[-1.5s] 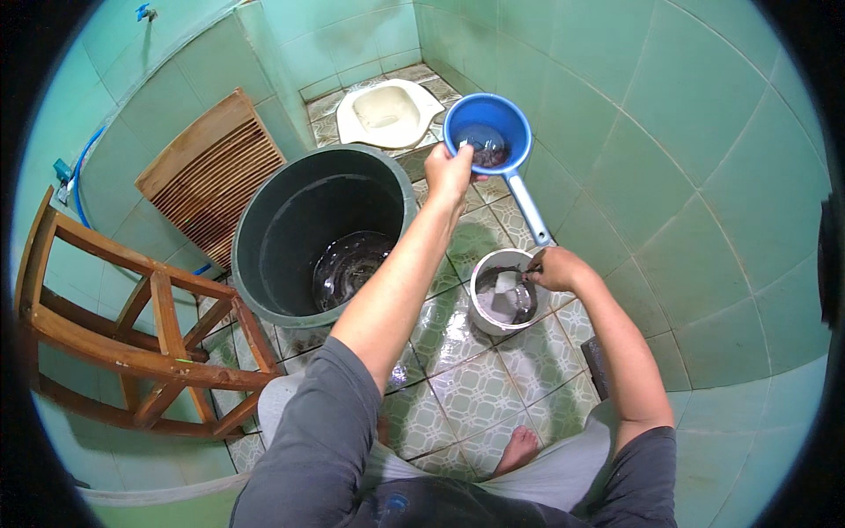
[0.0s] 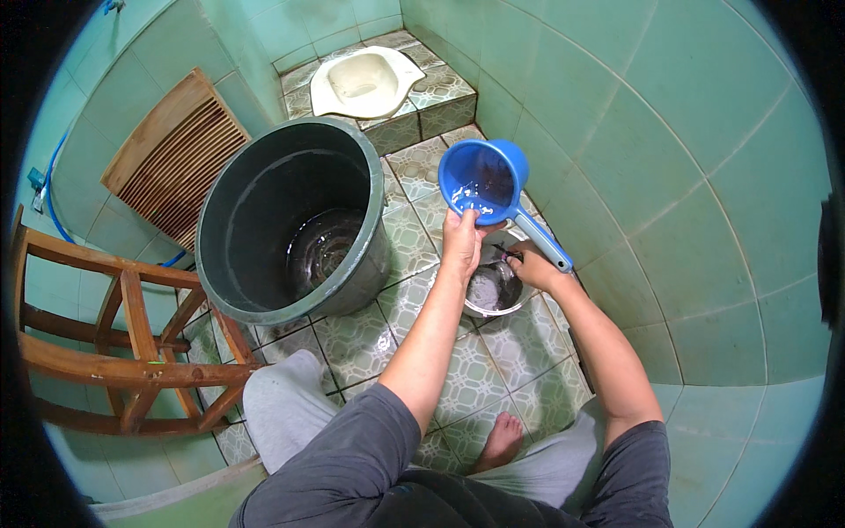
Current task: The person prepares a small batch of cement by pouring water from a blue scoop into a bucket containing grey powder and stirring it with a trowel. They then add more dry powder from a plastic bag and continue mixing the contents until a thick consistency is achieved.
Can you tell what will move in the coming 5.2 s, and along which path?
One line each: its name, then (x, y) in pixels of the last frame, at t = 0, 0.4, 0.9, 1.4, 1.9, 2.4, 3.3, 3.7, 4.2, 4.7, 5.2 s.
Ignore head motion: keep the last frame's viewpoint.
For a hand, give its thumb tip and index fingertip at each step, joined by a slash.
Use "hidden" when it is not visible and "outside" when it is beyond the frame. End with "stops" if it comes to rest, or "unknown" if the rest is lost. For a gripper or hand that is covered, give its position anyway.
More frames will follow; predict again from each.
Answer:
blue plastic water scoop: (483, 182) (487, 184) (490, 203) (417, 340) (381, 349) (376, 344) (392, 350) stops
small trowel with dark handle: (508, 256) (503, 256) (506, 268) (508, 279) (508, 268) (502, 268) (515, 274) (505, 269) (482, 295) (485, 276) (482, 258)
left hand: (479, 210)/(473, 191) (475, 206)/(480, 197) (454, 205)/(465, 210) (389, 335)/(398, 326) (360, 339)/(363, 335) (350, 354)/(345, 345) (458, 252)/(452, 250) (457, 257)/(453, 249) (455, 262)/(450, 257) (453, 261)/(448, 254) (453, 256)/(449, 249)
right hand: (509, 259)/(511, 250) (503, 259)/(508, 252) (509, 262)/(514, 256) (523, 271)/(524, 266) (524, 269)/(525, 265) (521, 265)/(520, 258) (538, 275)/(537, 268) (522, 274)/(522, 271) (492, 301)/(496, 305) (498, 278)/(500, 275) (494, 270)/(494, 268)

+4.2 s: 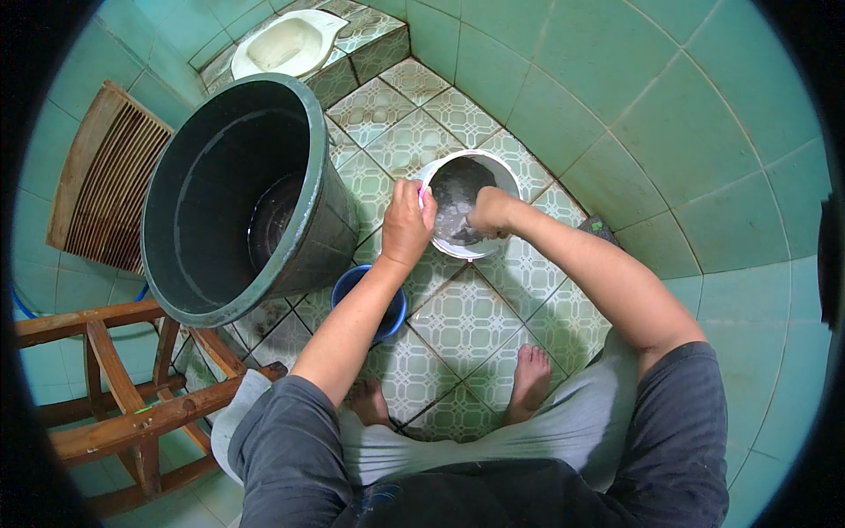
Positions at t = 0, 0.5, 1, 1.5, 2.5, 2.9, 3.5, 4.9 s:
small trowel with dark handle: (467, 222) (466, 199) (458, 180) (486, 185) (475, 203) (467, 207) (472, 214) (477, 203)
right hand: (480, 226)/(485, 229) (481, 197)/(482, 195) (474, 189)/(474, 188) (501, 189)/(500, 190) (491, 205)/(490, 198) (482, 214)/(480, 209) (481, 209)/(479, 205) (486, 193)/(485, 191)

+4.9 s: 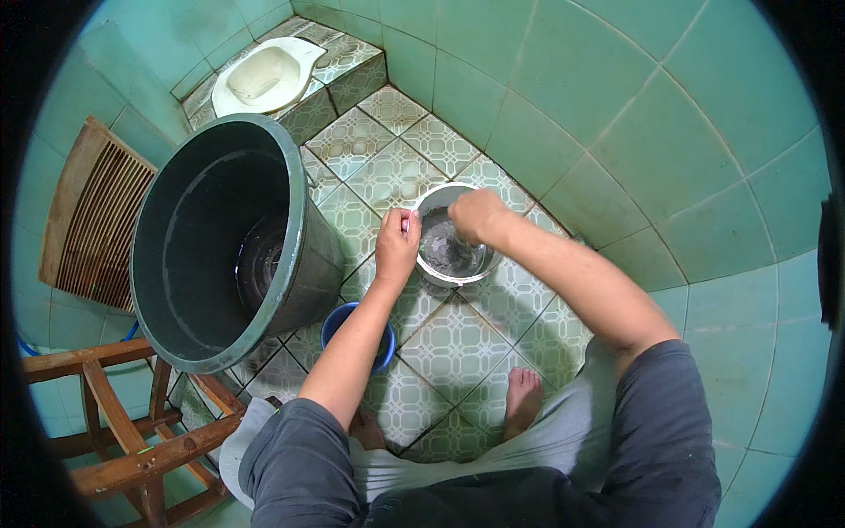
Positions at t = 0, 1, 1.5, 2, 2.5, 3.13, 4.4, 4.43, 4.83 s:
left hand: (416, 214)/(411, 220) (435, 283)/(419, 264) (425, 292)/(413, 279) (420, 238)/(416, 234) (425, 229)/(424, 224) (414, 223)/(411, 216) stops
right hand: (465, 225)/(464, 223) (450, 235)/(456, 231) (453, 250)/(465, 235) (463, 242)/(470, 235) (482, 243)/(479, 242) (464, 240)/(463, 234) (452, 251)/(456, 238) (457, 248)/(460, 236) (458, 247)/(462, 235)

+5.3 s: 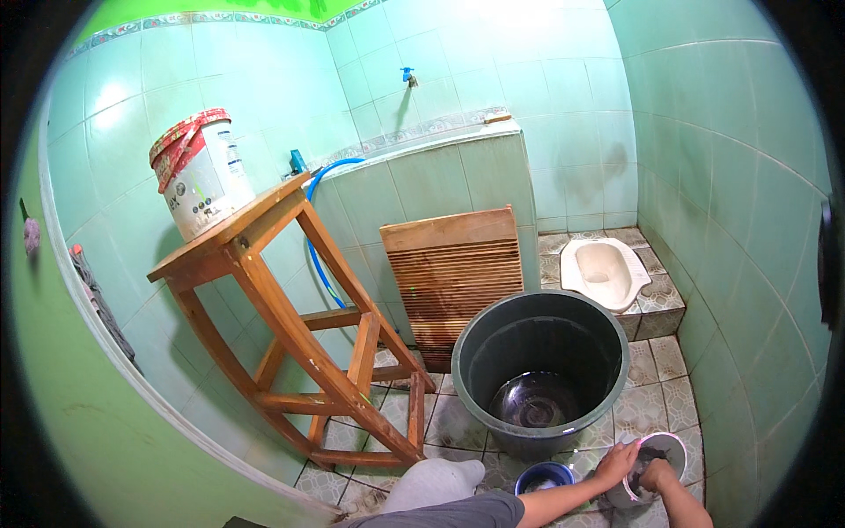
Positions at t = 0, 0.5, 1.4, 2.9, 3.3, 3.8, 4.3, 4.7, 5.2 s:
small trowel with dark handle: (640, 480) (634, 484) (647, 478) (655, 471) (654, 485) (656, 485) (643, 484) (659, 469) (652, 478)
right hand: (643, 481)/(651, 477) (637, 482)/(643, 479) (658, 481)/(661, 479) (655, 479)/(659, 479) (655, 490)/(659, 488) (658, 493)/(661, 490) (651, 489)/(656, 490) (665, 476)/(667, 475) (662, 481)/(663, 481)

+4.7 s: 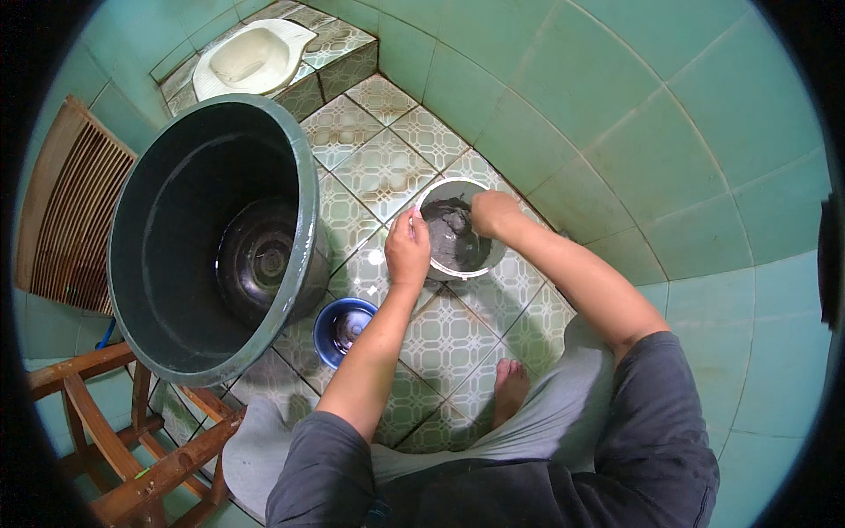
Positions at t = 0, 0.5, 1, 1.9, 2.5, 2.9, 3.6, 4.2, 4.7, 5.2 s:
small trowel with dark handle: (466, 219) (466, 232) (452, 247) (470, 257) (470, 243) (449, 240) (470, 222) (472, 239) (470, 224) (476, 221)
right hand: (480, 224)/(482, 221) (482, 231)/(482, 228) (469, 247)/(466, 244) (480, 254)/(486, 262) (480, 239)/(482, 247) (465, 246)/(463, 240) (482, 226)/(481, 223) (491, 240)/(488, 234) (485, 221)/(486, 216) (490, 225)/(491, 219)

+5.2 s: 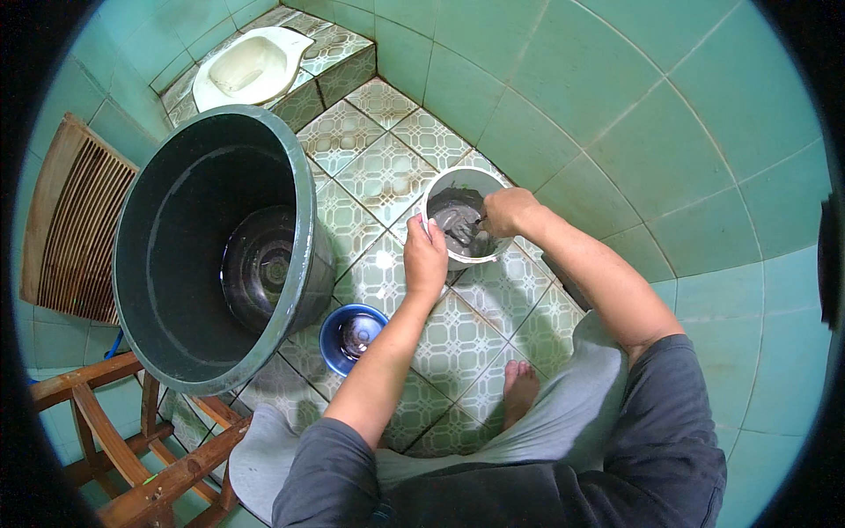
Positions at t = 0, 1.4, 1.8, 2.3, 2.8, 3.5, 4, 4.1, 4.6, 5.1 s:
small white cement bucket: (466, 218) (460, 239) (455, 239) (467, 230) (476, 242) (579, 348) hidden hidden hidden hidden
small trowel with dark handle: (479, 224) (464, 253) (459, 241) (463, 234) (471, 248) (633, 334) hidden hidden hidden hidden
left hand: (433, 224)/(424, 221) (424, 257)/(430, 255) (422, 254)/(424, 255) (429, 249)/(430, 242) (456, 266)/(435, 252) (435, 495)/(327, 379) unknown
right hand: (493, 228)/(494, 222) (478, 245)/(469, 250) (468, 244)/(474, 244) (476, 241)/(477, 240) (488, 254)/(484, 249) (686, 311)/(657, 310) unknown

